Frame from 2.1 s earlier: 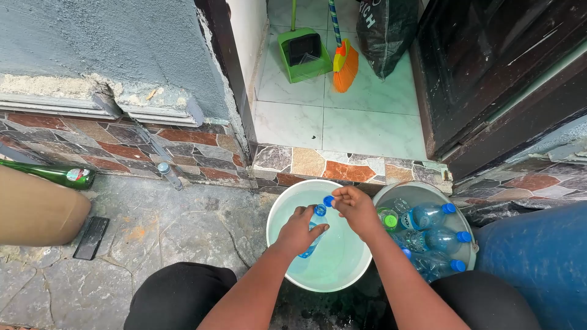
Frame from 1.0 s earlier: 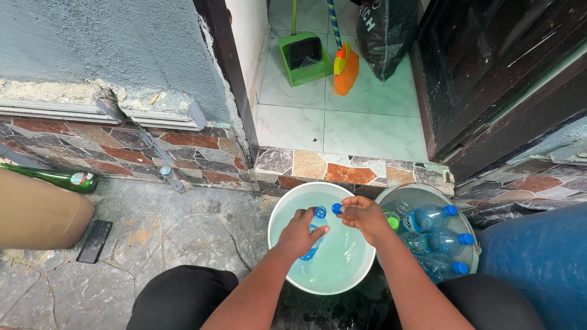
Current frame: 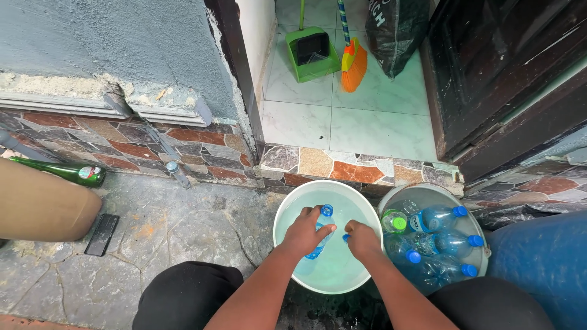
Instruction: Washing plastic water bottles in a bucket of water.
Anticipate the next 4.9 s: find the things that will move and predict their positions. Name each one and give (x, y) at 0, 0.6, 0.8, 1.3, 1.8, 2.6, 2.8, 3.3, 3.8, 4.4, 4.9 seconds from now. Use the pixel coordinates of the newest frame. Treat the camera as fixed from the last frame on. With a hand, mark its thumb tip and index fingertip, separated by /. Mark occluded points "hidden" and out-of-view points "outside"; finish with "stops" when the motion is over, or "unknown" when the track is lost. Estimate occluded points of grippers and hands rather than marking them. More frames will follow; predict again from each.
blue bottle cap: (347, 238) (343, 220) (343, 207) (333, 203) (345, 237) (339, 202) (335, 202) (344, 213) (337, 243) (340, 204) (332, 203)
right hand: (350, 239)/(348, 231) (349, 221)/(349, 214) (351, 209)/(351, 200) (337, 209)/(336, 196) (350, 239)/(347, 230) (346, 206)/(346, 198) (340, 205)/(342, 195) (346, 216)/(349, 206) (340, 243)/(340, 235) (347, 206)/(346, 199) (338, 208)/(337, 195)

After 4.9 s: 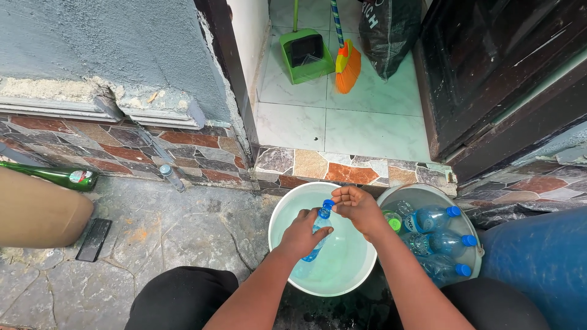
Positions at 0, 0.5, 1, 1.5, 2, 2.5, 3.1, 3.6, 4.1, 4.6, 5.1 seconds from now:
blue bottle cap: (328, 204) (345, 230) (334, 235) (333, 202) (334, 204) (339, 245) (338, 209) (329, 205) (345, 233) (335, 225) (332, 204)
right hand: (334, 208)/(333, 195) (352, 232)/(347, 225) (340, 235)/(339, 229) (340, 205)/(341, 197) (338, 208)/(339, 198) (341, 244)/(342, 238) (346, 210)/(346, 205) (334, 210)/(333, 197) (350, 235)/(346, 230) (341, 225)/(341, 221) (339, 207)/(339, 197)

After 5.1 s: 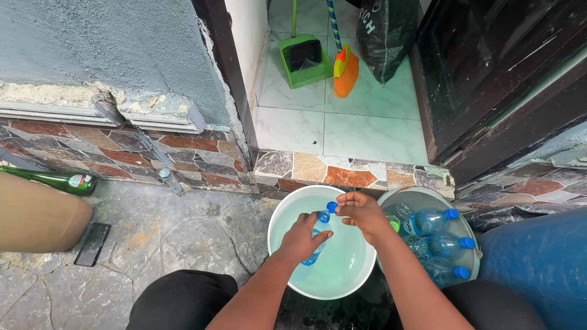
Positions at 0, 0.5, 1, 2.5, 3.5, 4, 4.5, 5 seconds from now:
blue bottle cap: (332, 207) (341, 213) (333, 242) (343, 234) (337, 208) (332, 205) (339, 253) (338, 227)
right hand: (339, 210)/(338, 201) (343, 216)/(345, 209) (338, 243)/(337, 238) (345, 236)/(344, 230) (346, 209)/(343, 203) (337, 210)/(337, 201) (344, 250)/(340, 244) (346, 227)/(343, 222)

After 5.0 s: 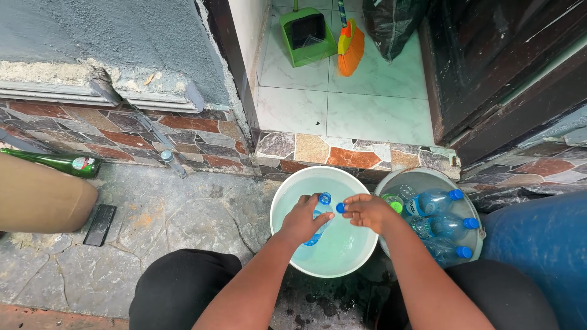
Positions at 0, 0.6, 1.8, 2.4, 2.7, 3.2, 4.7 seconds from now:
blue bottle cap: (340, 208) (334, 189) (340, 214) (336, 190) (338, 188) (343, 235) (343, 203)
right hand: (348, 208)/(346, 203) (339, 193)/(338, 182) (347, 213)/(347, 207) (343, 192)/(343, 181) (341, 191)/(343, 180) (347, 233)/(345, 224) (346, 203)/(348, 195)

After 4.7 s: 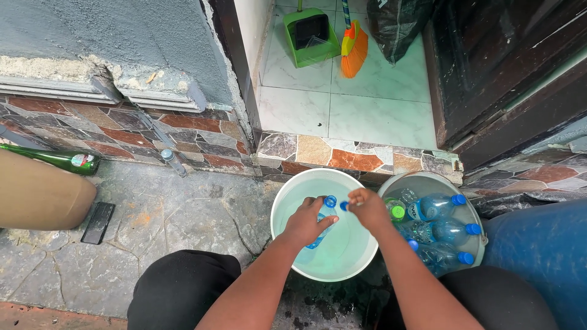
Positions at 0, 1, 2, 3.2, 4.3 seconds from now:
blue bottle cap: (345, 205) (343, 202) (346, 222) (339, 196) (342, 214)
right hand: (348, 206)/(350, 198) (351, 202)/(351, 196) (350, 223)/(347, 214) (344, 201)/(345, 188) (348, 215)/(347, 209)

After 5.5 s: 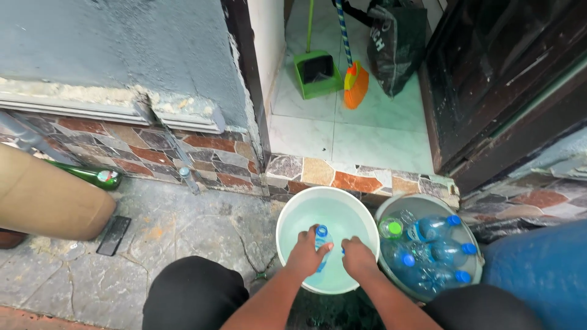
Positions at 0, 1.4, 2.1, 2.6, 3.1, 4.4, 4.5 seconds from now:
blue bottle cap: (344, 250) (333, 222) (344, 240) (339, 241) (331, 223) (338, 238) (340, 229)
right hand: (347, 257)/(344, 249) (336, 228)/(334, 219) (347, 243)/(347, 238) (342, 241)/(344, 238) (336, 226)/(335, 218) (344, 238)/(342, 237) (346, 229)/(343, 227)

